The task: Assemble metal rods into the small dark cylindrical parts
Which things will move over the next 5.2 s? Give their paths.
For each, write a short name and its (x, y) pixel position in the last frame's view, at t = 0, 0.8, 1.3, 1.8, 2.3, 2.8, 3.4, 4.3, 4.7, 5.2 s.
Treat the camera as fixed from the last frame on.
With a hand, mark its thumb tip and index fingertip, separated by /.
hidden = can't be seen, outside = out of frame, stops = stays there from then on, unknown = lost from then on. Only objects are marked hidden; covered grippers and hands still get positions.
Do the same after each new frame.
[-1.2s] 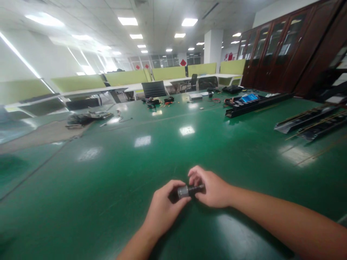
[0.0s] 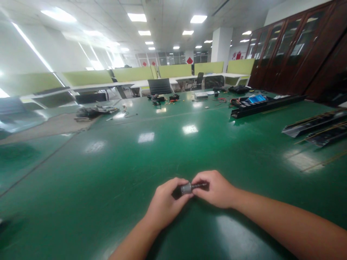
dark cylindrical part with metal rod: (187, 188) (188, 189) (187, 188) (187, 189) (185, 188) (184, 187) (183, 186) (181, 185) (181, 184) (180, 183)
left hand: (189, 194)/(188, 185) (189, 195)/(188, 185) (189, 194)/(188, 184) (188, 194)/(187, 185) (186, 192)/(185, 184) (185, 192)/(185, 184) (184, 191)/(183, 182) (183, 191)/(182, 182) (182, 190)/(181, 181) (181, 189)/(181, 177)
right hand: (195, 192)/(192, 189) (195, 192)/(193, 191) (195, 191)/(194, 190) (196, 192)/(195, 190) (196, 190)/(195, 189) (195, 189)/(195, 188) (195, 187)/(195, 186) (197, 185)/(197, 183) unknown

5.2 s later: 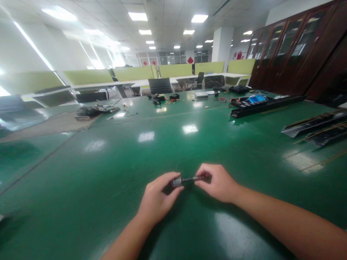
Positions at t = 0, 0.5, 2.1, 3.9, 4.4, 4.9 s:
left hand: (180, 187)/(180, 175) (176, 183)/(176, 169) unknown
right hand: (197, 183)/(197, 181) (198, 180)/(198, 178) (190, 197)/(185, 195) (192, 210)/(183, 206) (192, 212)/(183, 206) (191, 202)/(185, 194)

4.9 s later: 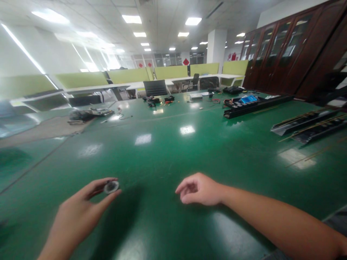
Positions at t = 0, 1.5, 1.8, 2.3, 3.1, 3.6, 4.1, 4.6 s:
dark cylindrical part with metal rod: (111, 187) (179, 187) stops
left hand: (128, 186)/(125, 179) (179, 192)/(183, 182) stops
right hand: (182, 202)/(177, 195) (188, 190)/(185, 187) stops

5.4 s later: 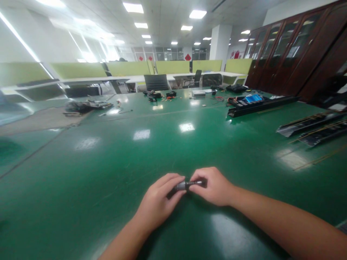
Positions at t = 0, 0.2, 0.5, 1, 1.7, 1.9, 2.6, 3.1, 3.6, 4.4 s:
dark cylindrical part with metal rod: (182, 186) (182, 186) (182, 185) (181, 184) (180, 183) (180, 183) (177, 181) stops
left hand: (182, 191)/(186, 181) (182, 191)/(186, 181) (181, 190)/(185, 180) (181, 189)/(185, 179) (180, 188)/(184, 178) (180, 188)/(183, 177) (177, 187)/(180, 176) stops
right hand: (191, 189)/(191, 187) (191, 188)/(191, 187) (192, 187)/(192, 186) (193, 186)/(193, 185) (193, 185)/(194, 184) (194, 184)/(194, 183) stops

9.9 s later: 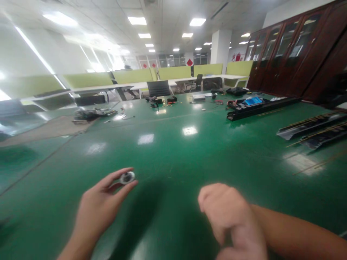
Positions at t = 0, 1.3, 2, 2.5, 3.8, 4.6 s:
right hand: outside/(225, 251) (193, 203)/(189, 197) (192, 201)/(188, 199) (192, 199)/(189, 198) (193, 197)/(191, 197) (194, 193)/(191, 191)

